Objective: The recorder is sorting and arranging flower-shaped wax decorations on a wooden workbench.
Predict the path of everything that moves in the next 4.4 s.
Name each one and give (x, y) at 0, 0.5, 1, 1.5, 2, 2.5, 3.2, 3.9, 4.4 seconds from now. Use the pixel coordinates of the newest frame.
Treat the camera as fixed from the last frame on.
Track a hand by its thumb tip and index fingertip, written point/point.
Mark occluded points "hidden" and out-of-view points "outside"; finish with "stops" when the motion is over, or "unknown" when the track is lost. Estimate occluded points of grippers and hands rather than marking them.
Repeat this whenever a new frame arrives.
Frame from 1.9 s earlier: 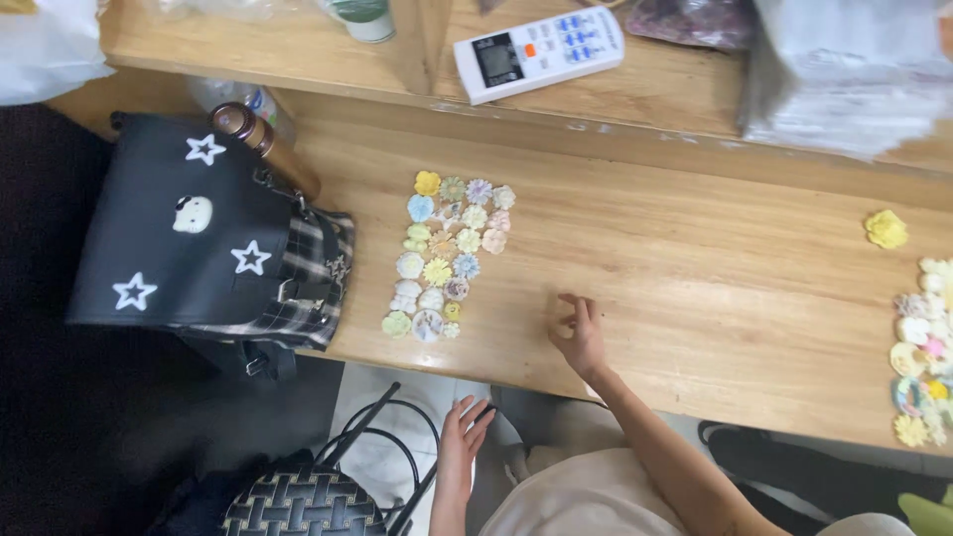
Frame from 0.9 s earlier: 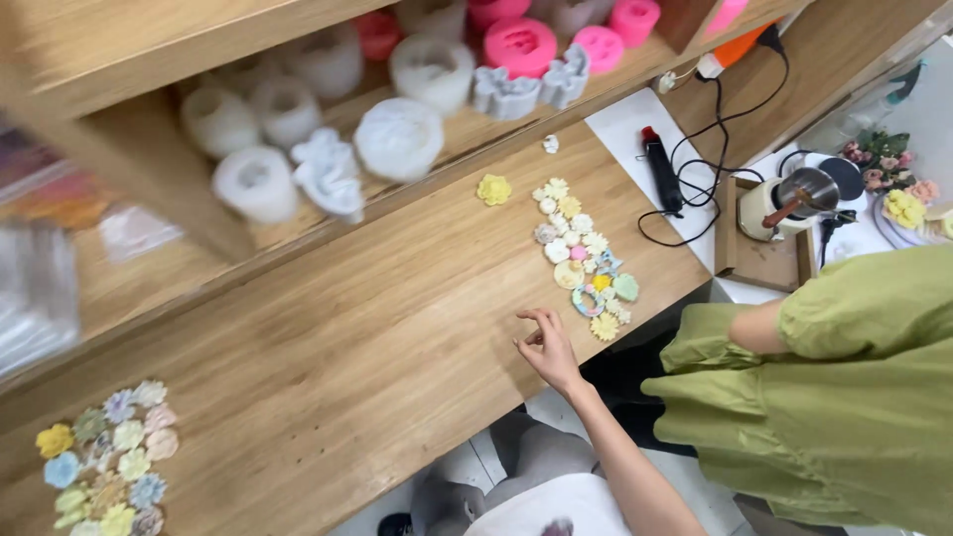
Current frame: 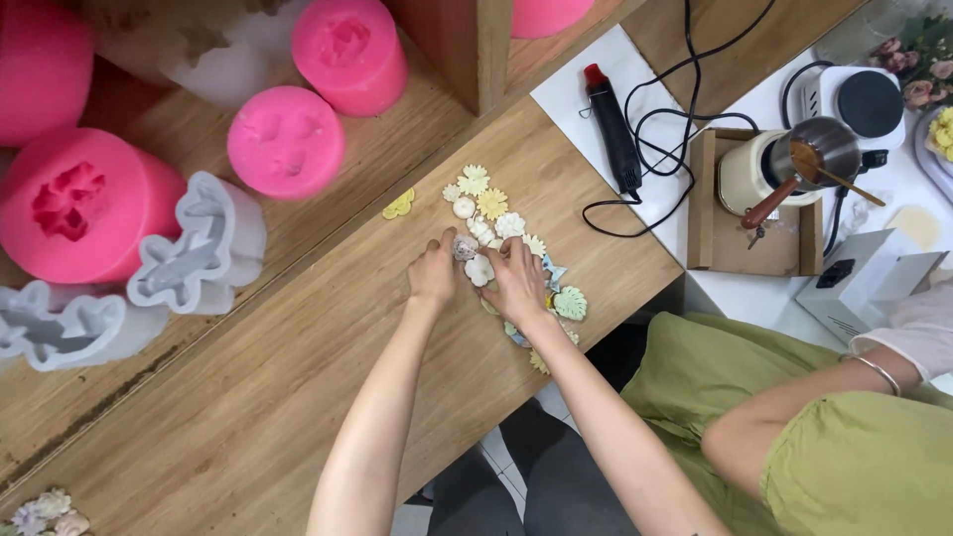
white wax flower: (479, 270) (485, 271) (504, 300) (404, 476) outside outside outside outside outside
mottled mauve wax flower: (465, 247) (470, 251) (458, 272) outside outside outside outside outside outside
left hand: (450, 265)/(452, 233) (468, 272)/(466, 234) (464, 288)/(451, 258) outside outside outside outside outside outside
right hand: (483, 295)/(484, 252) (484, 297)/(488, 251) (497, 322)/(505, 280) (400, 495)/(411, 444) outside outside outside outside outside

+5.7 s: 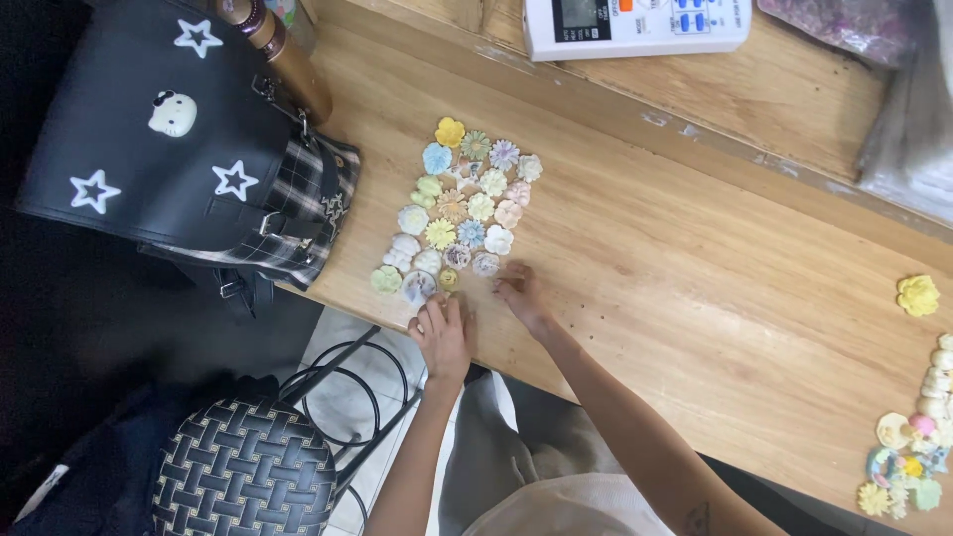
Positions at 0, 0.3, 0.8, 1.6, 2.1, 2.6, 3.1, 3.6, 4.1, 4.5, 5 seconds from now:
mottled mauve wax flower: (485, 264) (485, 264) (485, 264) (485, 264) (485, 264) (485, 264) (485, 264) (485, 264) (485, 264) (485, 264) (492, 240)
round pale yellow wax disc: (893, 430) (893, 430) (893, 430) (893, 430) (893, 430) (882, 412) (836, 427) (637, 352) (509, 296) (492, 276) (505, 271)
left hand: (471, 317)/(457, 297) (475, 334)/(459, 311) (477, 375)/(468, 358) (530, 409)/(527, 389) (710, 450)/(706, 425) (725, 483)/(722, 462) (633, 485)/(626, 466) (523, 390)/(514, 369) (472, 288)/(451, 241) (455, 322)/(433, 278) (487, 255)/(477, 230)
right hand: (499, 283)/(509, 266) (499, 278)/(506, 265) (576, 339)/(580, 324) (768, 429)/(770, 421) (919, 438)/(936, 445) (890, 415)/(908, 416) (846, 429)/(866, 435) (646, 355)/(663, 361) (515, 294)/(535, 303) (494, 280)/(515, 290) (494, 280)/(507, 268)

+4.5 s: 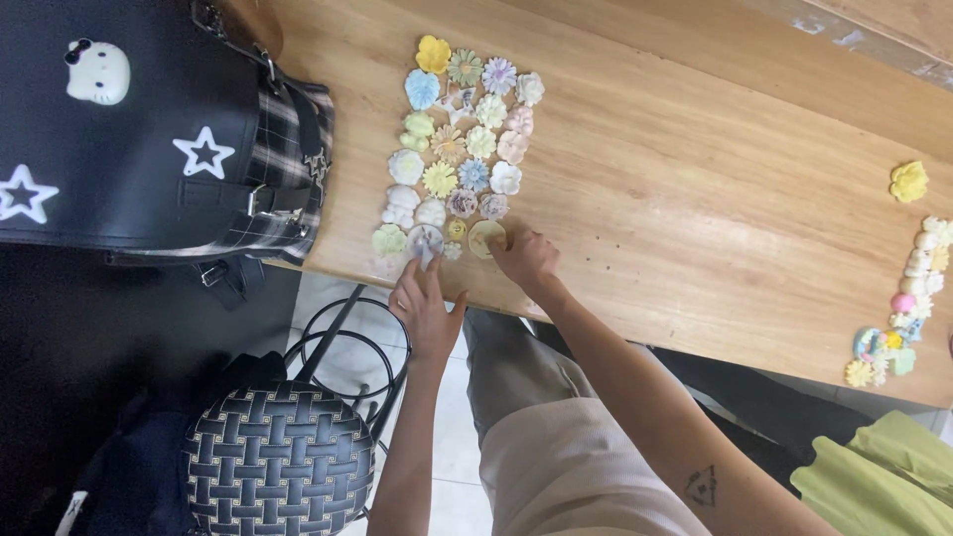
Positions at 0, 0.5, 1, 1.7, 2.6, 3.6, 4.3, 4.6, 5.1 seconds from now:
mottled mauve wax flower: (494, 207) (488, 202) (485, 222) (479, 235) (479, 250) (478, 247) (483, 247) (506, 259) (663, 280)
round pale yellow wax disc: (487, 238) (505, 227) (539, 219) (507, 205) (483, 200) (505, 207) stops
left hand: (465, 296)/(435, 256) (486, 220)/(472, 195) (485, 242)/(478, 220) (485, 248)/(474, 229) (481, 276)/(455, 253) (479, 261)/(443, 241) (492, 266)/(474, 242) (515, 276)/(498, 251) (662, 294)/(656, 266)
right hand: (492, 244)/(513, 249) (494, 244)/(504, 229) (544, 228)/(561, 231) (511, 213)/(531, 207) (488, 221)/(509, 205) (488, 258)/(491, 264) (606, 312)/(601, 306) (684, 327)/(677, 322) (875, 380)/(918, 357)

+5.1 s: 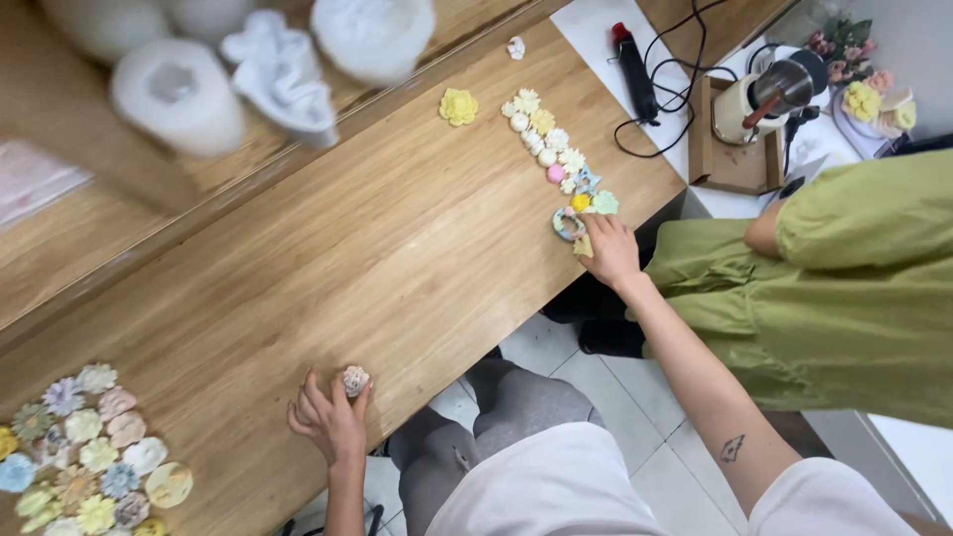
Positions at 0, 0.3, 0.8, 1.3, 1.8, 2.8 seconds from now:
mottled mauve wax flower: (354, 380) (413, 309) (402, 301) stops
blue star-shaped wax piece: (587, 180) (587, 180) (588, 173) (580, 178) (583, 189) (228, 508)
left hand: (367, 387)/(336, 379) (427, 316)/(398, 307) (437, 332)/(403, 320) (428, 385)/(389, 374) (403, 423)/(360, 423) outside
right hand: (579, 260)/(578, 218) (578, 243)/(567, 206) (597, 182)/(598, 150) (585, 193)/(586, 156) (581, 205)/(592, 164) outside/(188, 506)

